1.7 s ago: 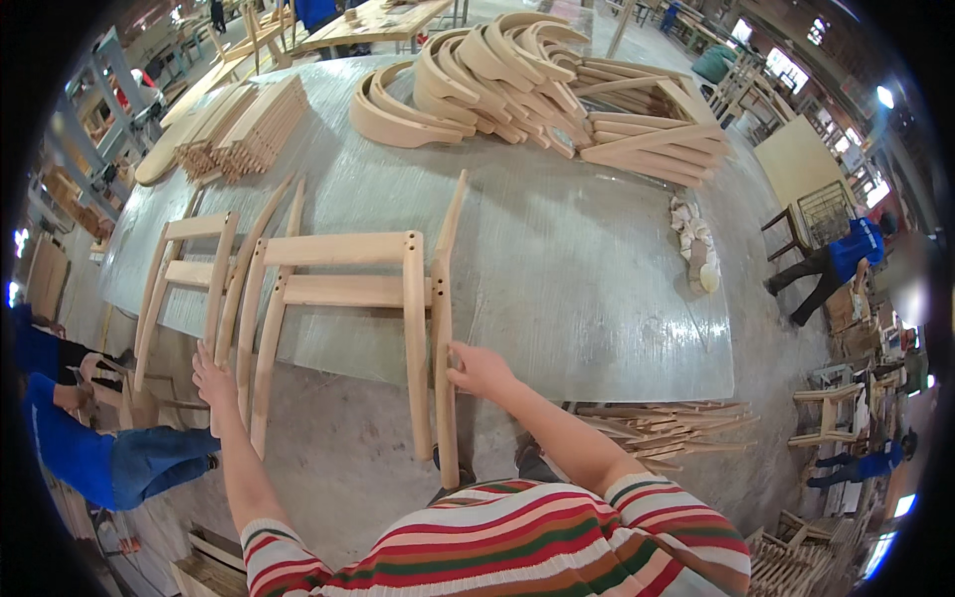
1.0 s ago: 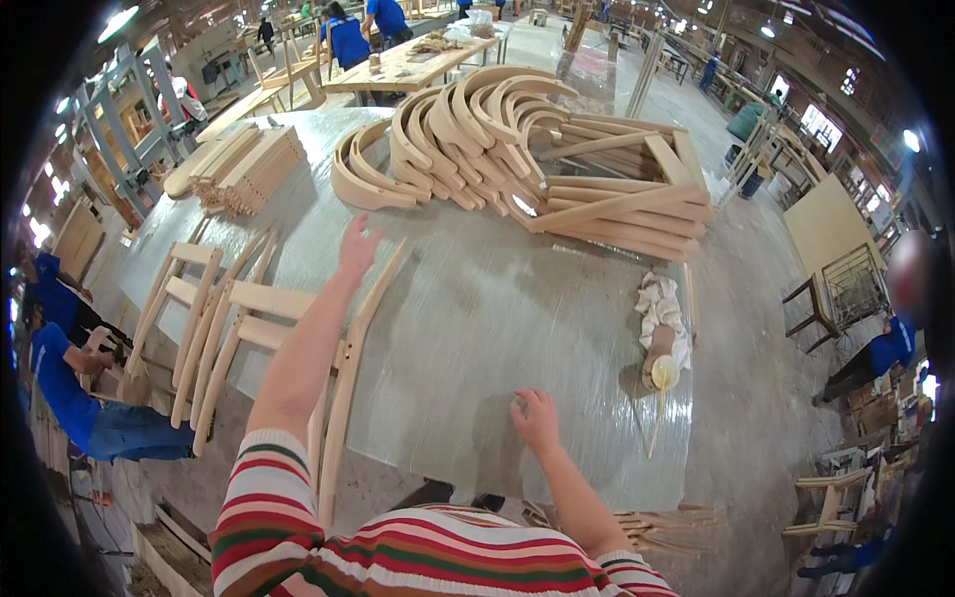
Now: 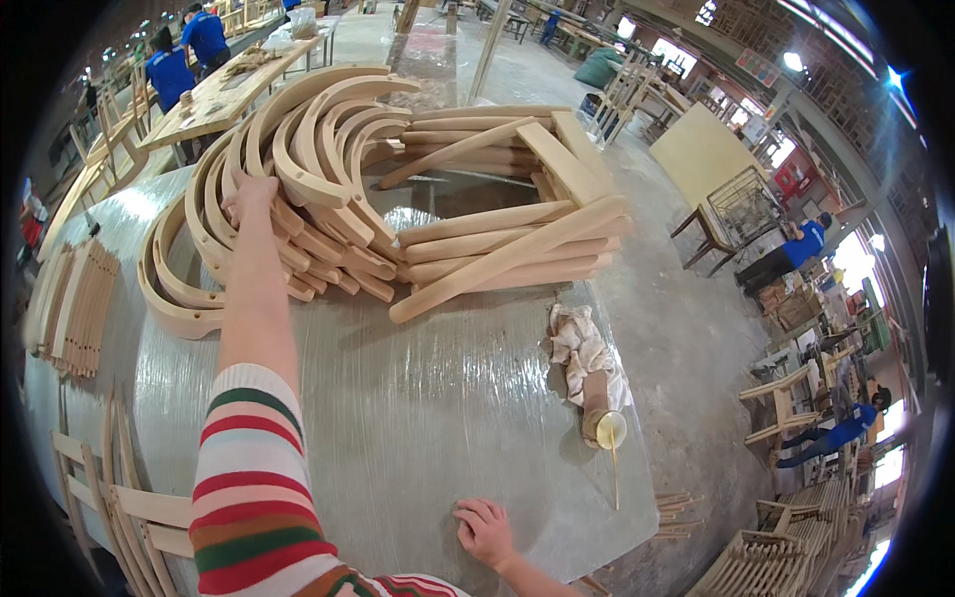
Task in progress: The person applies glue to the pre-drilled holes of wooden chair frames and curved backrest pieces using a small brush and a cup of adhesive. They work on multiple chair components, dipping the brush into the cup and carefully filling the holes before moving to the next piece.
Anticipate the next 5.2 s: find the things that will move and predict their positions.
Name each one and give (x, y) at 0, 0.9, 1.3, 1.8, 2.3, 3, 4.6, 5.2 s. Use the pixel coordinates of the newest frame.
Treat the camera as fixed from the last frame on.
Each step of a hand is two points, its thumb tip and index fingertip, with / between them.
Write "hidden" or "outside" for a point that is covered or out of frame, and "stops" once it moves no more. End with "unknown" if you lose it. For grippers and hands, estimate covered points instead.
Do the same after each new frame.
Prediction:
curved wooden backrest: (272, 113) (287, 102) (234, 136) (360, 374) (505, 493) (449, 509) (474, 524) (470, 508)
curved wooden backrest: (251, 131) (261, 121) (264, 81) (318, 368) (442, 431) (422, 475) (439, 481) (457, 469)
curved wooden backrest: hidden hidden hidden hidden hidden (166, 223) (196, 175) (175, 220)
left hand: (271, 176)/(233, 171) (270, 172)/(262, 182) (204, 277)/(223, 269) (329, 589)/(304, 528) outside/(328, 552) (304, 487)/(280, 454) (216, 224)/(200, 225) (180, 352)/(165, 322)
right hand: (465, 523)/(460, 514) (467, 522)/(463, 516) (457, 524)/(454, 515) (535, 469)/(508, 452) (637, 524)/(602, 514) (610, 512)/(606, 518) (617, 513)/(611, 513) (611, 514)/(605, 522)

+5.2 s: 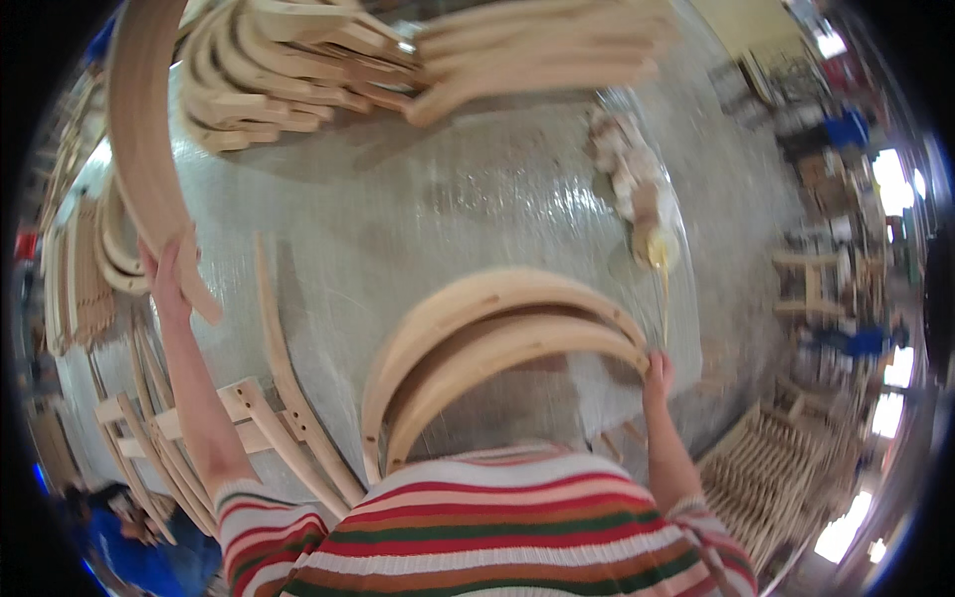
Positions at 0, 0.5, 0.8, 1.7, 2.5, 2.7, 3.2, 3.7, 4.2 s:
curved wooden backrest: (515, 337) (501, 349) (500, 352) (526, 357) (540, 349) (540, 349) (507, 330) (533, 340) (533, 340)
curved wooden backrest: (500, 291) (499, 294) (499, 294) (499, 294) (499, 294) (499, 294) (484, 275) (517, 296) (517, 296)
curved wooden backrest: (142, 97) (489, 247) (489, 251) (489, 251) (489, 251) (495, 236) (480, 222) (466, 239) (466, 239)
curved wooden backrest: (191, 67) (191, 67) (191, 67) (170, 93) (465, 147) (471, 169) (474, 178) (466, 190) (466, 190)
left hand: (178, 234)/(160, 213) (364, 340)/(355, 297) (238, 202)/(230, 198) (197, 140)/(192, 143) (310, 332)/(288, 288) (327, 324)/(310, 289) (374, 259)/(359, 225) (457, 210)/(449, 198) (622, 216)/(615, 224)
right hand: (657, 354)/(649, 363) (656, 363)/(647, 382) (652, 356)/(646, 375) (644, 375)/(641, 377) (670, 323)/(662, 329) (640, 317)/(644, 310) (592, 346)/(609, 335) (668, 332)/(651, 331) (666, 305)/(651, 294)

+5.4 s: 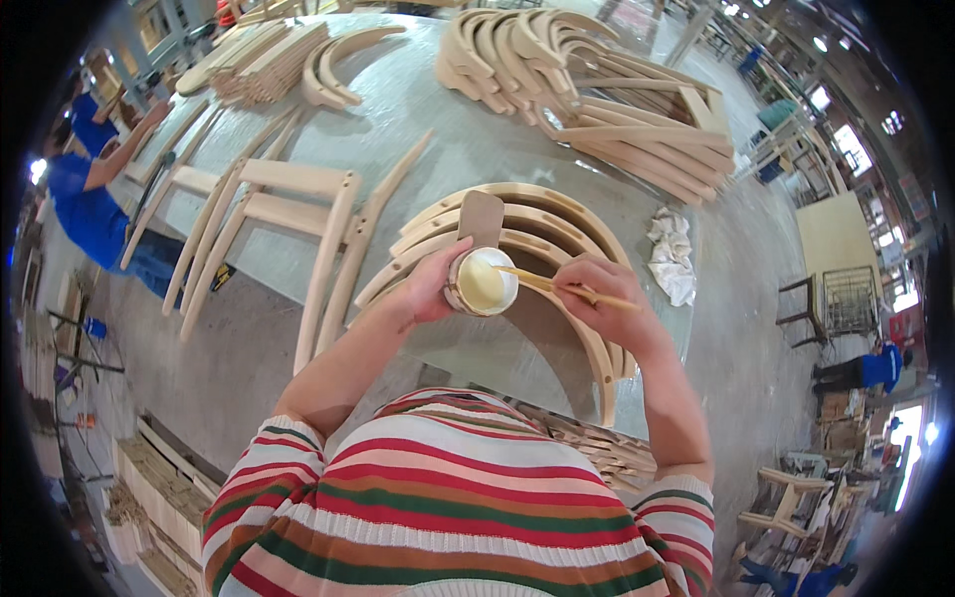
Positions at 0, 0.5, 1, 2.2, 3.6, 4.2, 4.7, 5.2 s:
glue cup with cardboard tab: (482, 282) (350, 298) (347, 263) (361, 266) (359, 251) (368, 232) (365, 230) (345, 256)
thin wooden glue brush: (567, 290) (423, 266) (436, 253) (485, 180) (434, 199) (452, 225) (494, 190) (465, 196)
left hand: (470, 239)/(498, 253) (341, 271)/(366, 268) (335, 248)/(359, 240) (338, 266)/(364, 257) (338, 246)/(362, 238) (349, 230)/(373, 222) (341, 233)/(366, 223) (318, 262)/(344, 250)
right hand: (562, 290)/(567, 281) (434, 259)/(436, 266) (447, 248)/(448, 252) (472, 182)/(483, 187) (430, 198)/(440, 204) (468, 220)/(469, 223) (487, 187)/(491, 197) (457, 196)/(468, 200)

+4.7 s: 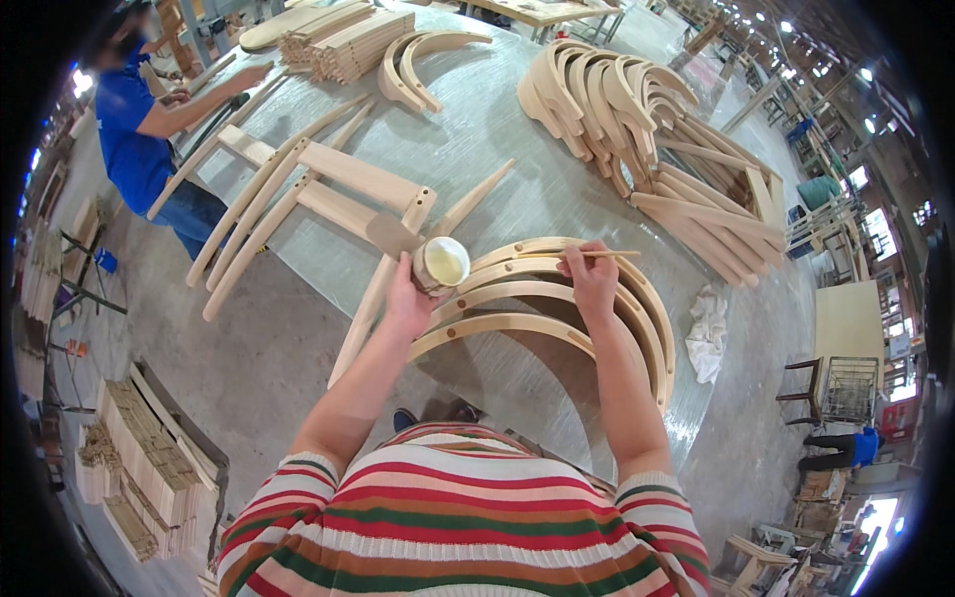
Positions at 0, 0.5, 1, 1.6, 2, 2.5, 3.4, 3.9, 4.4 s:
glue cup with cardboard tab: (442, 264) (411, 285) (423, 288) (418, 302) (419, 302) (434, 298) (404, 301) stops
thin wooden glue brush: (579, 254) (545, 249) (545, 249) (537, 248) (543, 248) (509, 276) (517, 283) (483, 288) (488, 288)
left hand: (406, 253)/(432, 247) (375, 277)/(402, 269) (384, 278)/(415, 271) (379, 286)/(408, 281) (379, 286)/(407, 282) (391, 277)/(420, 271) (365, 290)/(389, 282) (354, 298)/(380, 288) (359, 295)/(381, 287)
right hand: (571, 247)/(572, 257) (535, 245)/(544, 250) (536, 244)/(544, 251) (532, 242)/(541, 248) (534, 246)/(543, 252) (501, 271)/(503, 277) (504, 278)/(514, 282) (475, 286)/(489, 290) (478, 287)/(492, 291)

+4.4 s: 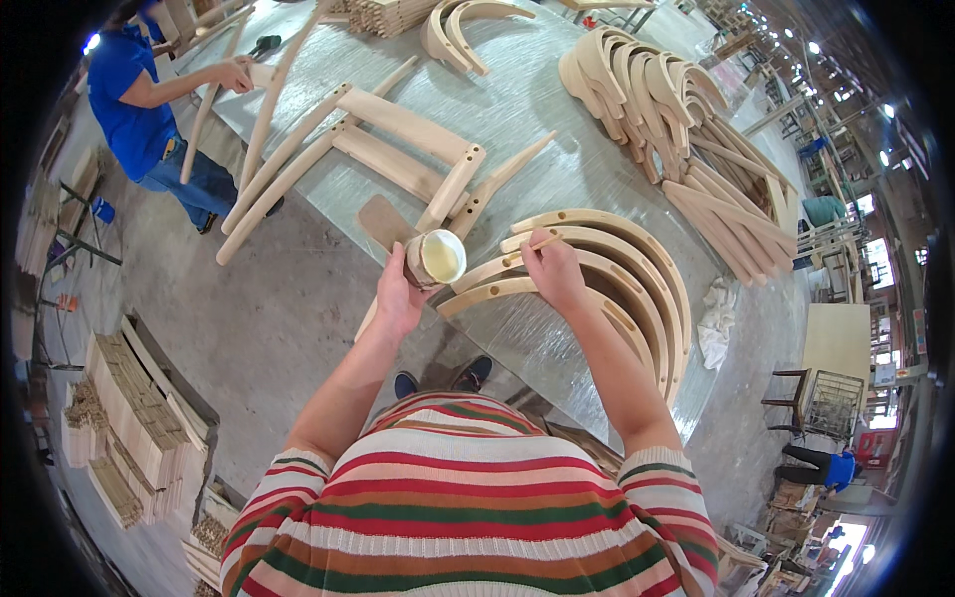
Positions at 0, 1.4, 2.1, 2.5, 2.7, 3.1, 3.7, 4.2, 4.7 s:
curved wooden backrest: (609, 242) (609, 242) (609, 242) (609, 242) (609, 242) (609, 242) (626, 250) (629, 254) (664, 284)
glue cup with cardboard tab: (436, 258) (460, 267) (419, 285) (409, 286) (413, 282) (410, 283) (409, 300) (403, 304) (413, 284)
thin wooden glue brush: (536, 249) (508, 276) (533, 286) (526, 285) (528, 286) (546, 299) (604, 256) (597, 261) (692, 366)
left hand: (397, 246)/(419, 239) (419, 247)/(444, 242) (378, 270)/(406, 263) (369, 271)/(401, 265) (372, 266)/(405, 261) (372, 268)/(402, 260) (369, 287)/(401, 275) (364, 289)/(398, 280) (385, 264)/(416, 262)
right hand: (526, 247)/(539, 253) (533, 274)/(533, 286) (521, 282)/(533, 290) (516, 282)/(528, 290) (516, 283)/(529, 289) (546, 294)/(554, 294) (565, 246)/(561, 227) (553, 250)/(553, 230) (680, 334)/(687, 328)

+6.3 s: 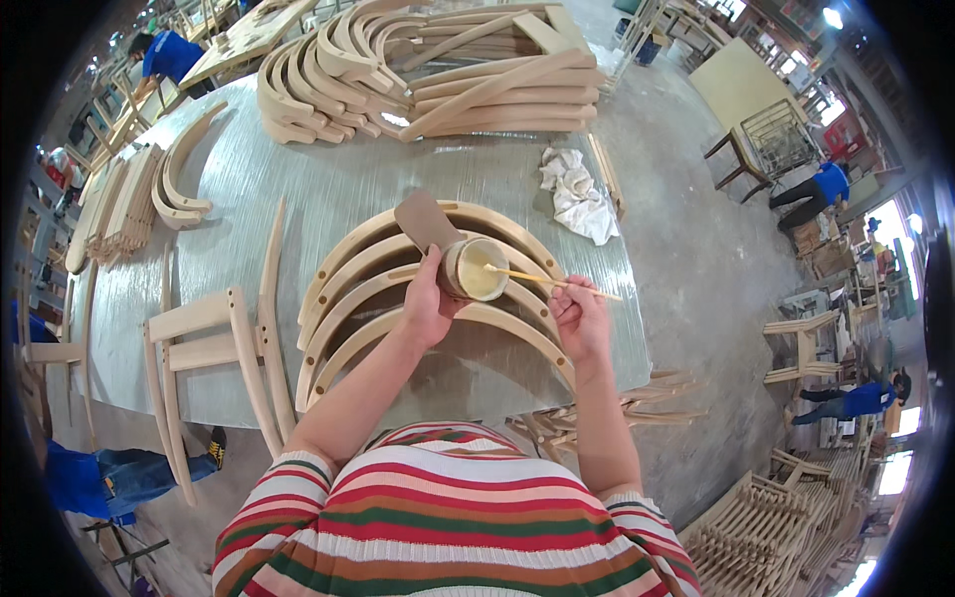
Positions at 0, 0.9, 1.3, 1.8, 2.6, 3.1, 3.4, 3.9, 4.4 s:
glue cup with cardboard tab: (476, 269) (456, 276) (452, 276) (467, 273) (478, 278) (485, 271) (483, 275) (478, 274) (471, 271)
thin wooden glue brush: (552, 282) (580, 246) (572, 240) (599, 243) (556, 275) (549, 282) (572, 277) (547, 281) (619, 276)
left hand: (435, 246)/(462, 242) (413, 259)/(443, 255) (411, 260)/(440, 256) (426, 255)/(450, 251) (432, 258)/(457, 249) (440, 254)/(465, 245) (440, 255)/(459, 247) (435, 258)/(461, 251) (430, 258)/(456, 251)
right hand: (575, 280)/(572, 278) (572, 243)/(580, 245) (561, 237)/(570, 239) (585, 231)/(591, 246) (564, 265)/(563, 275) (572, 281)/(574, 285) (576, 270)/(579, 278) (567, 278)/(567, 282) (622, 265)/(621, 277)

